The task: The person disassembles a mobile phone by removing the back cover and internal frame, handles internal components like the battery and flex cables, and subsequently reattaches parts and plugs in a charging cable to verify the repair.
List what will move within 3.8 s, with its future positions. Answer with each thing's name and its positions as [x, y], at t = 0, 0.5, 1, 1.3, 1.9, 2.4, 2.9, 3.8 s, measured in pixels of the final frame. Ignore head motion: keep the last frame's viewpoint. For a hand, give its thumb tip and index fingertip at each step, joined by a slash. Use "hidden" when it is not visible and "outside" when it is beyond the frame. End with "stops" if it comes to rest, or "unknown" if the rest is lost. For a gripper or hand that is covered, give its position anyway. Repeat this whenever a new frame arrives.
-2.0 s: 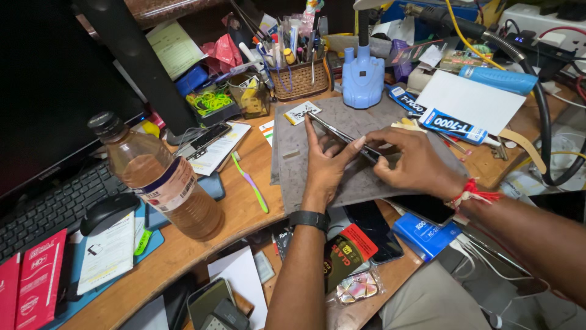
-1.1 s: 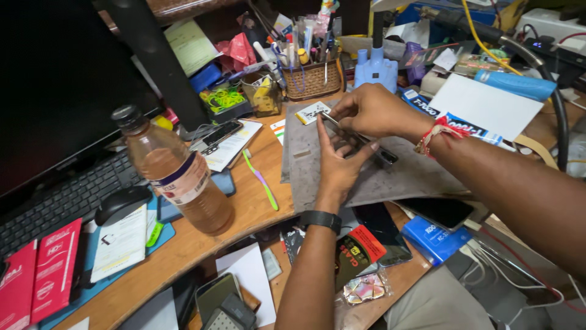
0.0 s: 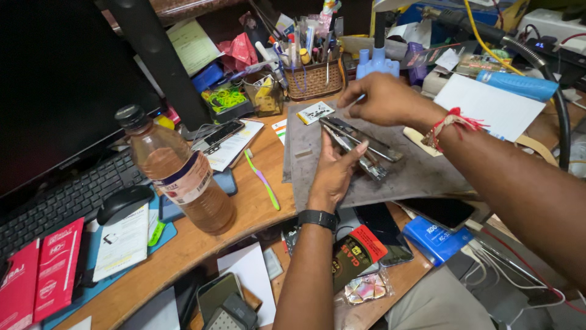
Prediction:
opened smartphone with orange flex cable: [355, 153] [354, 151] [343, 150] [341, 154] [342, 153] [347, 155] [348, 156] [344, 155]
black phone inner frame: [363, 139] [365, 134] [389, 110] [399, 138] [411, 139] stops
left hand: [366, 147]/[335, 114] [364, 149]/[331, 115] [307, 130]/[339, 119] [296, 137]/[339, 123] [300, 136]/[338, 125] [336, 140]/[346, 133] [360, 155]/[355, 133] [355, 155]/[350, 135]
right hand: [351, 115]/[343, 104] [354, 138]/[348, 111] [377, 130]/[390, 101] [369, 135]/[370, 128] [348, 138]/[347, 131] [348, 136]/[353, 131] [368, 140]/[369, 133] [366, 185]/[366, 178]

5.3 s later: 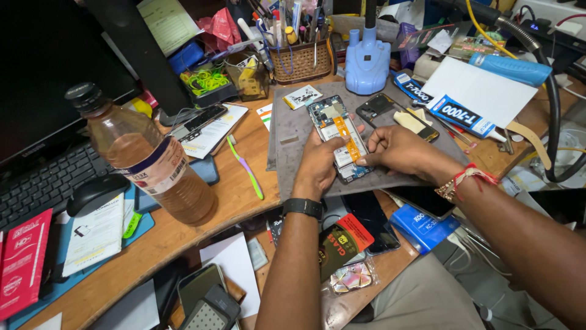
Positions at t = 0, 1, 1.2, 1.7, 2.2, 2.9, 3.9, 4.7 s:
opened smartphone with orange flex cable: [340, 138] [343, 135] [353, 128] [356, 130] [356, 132] [356, 132] [351, 127] [350, 123]
left hand: [347, 139]/[343, 113] [348, 132]/[346, 119] [359, 157]/[352, 114] [358, 163]/[353, 113] [356, 163]/[351, 112] [354, 159]/[350, 113] [351, 135]/[351, 113] [351, 130]/[344, 107]
right hand: [359, 163]/[372, 155] [364, 161]/[373, 140] [367, 157]/[375, 136] [368, 154]/[376, 136] [364, 151]/[375, 137] [364, 152]/[375, 139] [357, 155]/[378, 133] [361, 151]/[374, 130]

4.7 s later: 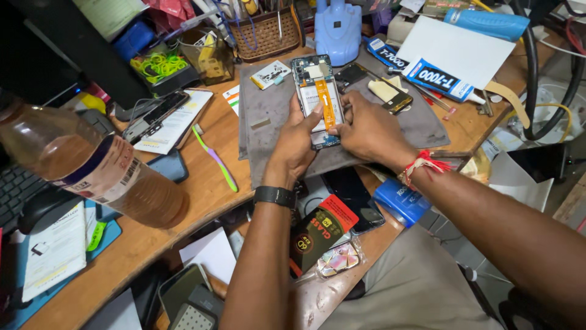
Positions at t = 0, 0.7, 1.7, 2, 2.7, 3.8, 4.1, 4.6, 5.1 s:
left hand: [321, 108]/[312, 84] [331, 110]/[314, 82] [332, 113]/[315, 82] [333, 113]/[317, 84] [324, 110]/[312, 86] [322, 106]/[307, 85] [326, 110]/[311, 83] stops
right hand: [333, 130]/[345, 106] [326, 64]/[320, 50] [319, 78]/[320, 58] [321, 75]/[320, 59] [349, 105]/[350, 90] [336, 117]/[336, 102] [329, 130]/[327, 103] [329, 133]/[334, 107] [320, 72]/[316, 58]

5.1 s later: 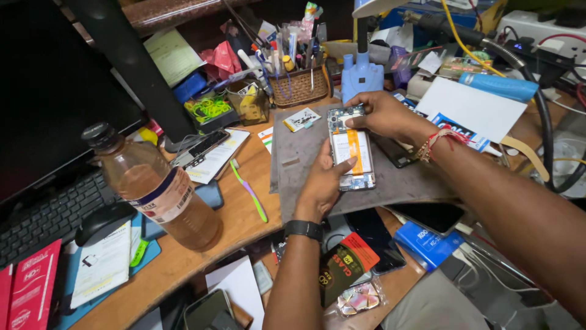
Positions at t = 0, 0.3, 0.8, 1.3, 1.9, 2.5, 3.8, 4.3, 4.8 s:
opened smartphone with orange flex cable: [351, 148] [349, 149] [337, 144] [333, 144] [342, 144] [346, 146] [335, 148] [335, 148] [346, 151]
black phone inner frame: [392, 148] [392, 148] [392, 148] [392, 148] [392, 148] [392, 148] [346, 142] [326, 149] [341, 153]
left hand: [356, 160]/[349, 134] [355, 161]/[348, 135] [343, 152]/[330, 129] [342, 154]/[326, 132] [350, 157]/[337, 131] [352, 158]/[341, 131] [330, 145]/[329, 131] [317, 143]/[326, 133] [326, 144]/[337, 131]
right hand: [348, 123]/[345, 111] [347, 127]/[347, 113] [370, 157]/[366, 160] [359, 164]/[356, 165] [353, 176]/[349, 153] [358, 138]/[361, 114] [353, 161]/[378, 119] [330, 179]/[354, 134] [347, 121]/[351, 100]

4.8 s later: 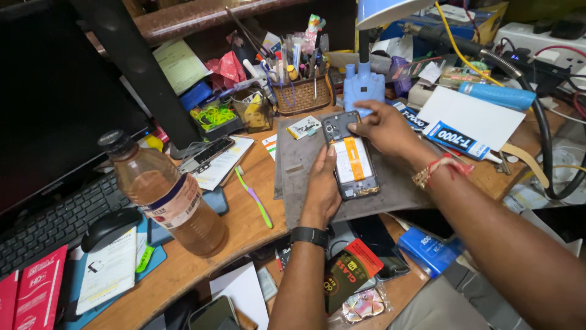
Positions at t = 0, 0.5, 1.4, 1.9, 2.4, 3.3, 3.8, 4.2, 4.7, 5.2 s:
opened smartphone with orange flex cable: [351, 157] [352, 159] [355, 160] [355, 161] [355, 162] [356, 163] [339, 150] [366, 156] stops
black phone inner frame: [350, 155] [351, 158] [355, 159] [355, 159] [354, 160] [356, 161] [338, 149] [366, 154] [365, 152] [362, 153]
left hand: [332, 149]/[341, 138] [334, 149]/[346, 141] [339, 149]/[350, 141] [340, 150]/[350, 139] [340, 151]/[351, 141] [340, 152]/[350, 140] [325, 146]/[334, 146] [340, 153]/[310, 132] [342, 151]/[337, 149] [342, 150]/[338, 150]
right hand: [351, 128]/[355, 108] [339, 137]/[342, 116] [344, 142]/[344, 123] [342, 140]/[344, 123] [343, 142]/[342, 125] [339, 140]/[341, 125] [337, 172]/[350, 129] [384, 160]/[351, 149] [357, 145]/[360, 167] [353, 149]/[357, 164]

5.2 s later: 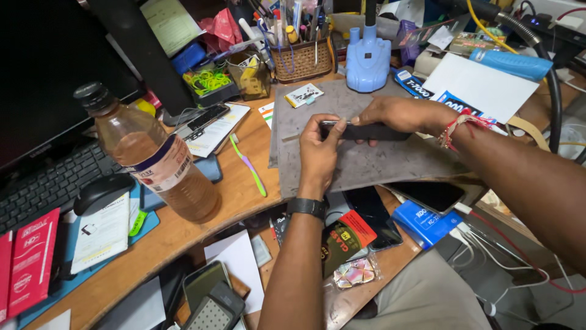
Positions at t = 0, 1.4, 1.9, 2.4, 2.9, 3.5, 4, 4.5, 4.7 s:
black phone inner frame: [364, 125] [369, 115] stops
left hand: [344, 122]/[339, 121] [297, 115]/[325, 105] [297, 117]/[328, 106] [301, 115]/[329, 107] [327, 113]/[331, 110] [333, 113]/[335, 107] [331, 114]/[336, 110] stops
right hand: [356, 121]/[359, 137] [358, 110]/[356, 129] stops

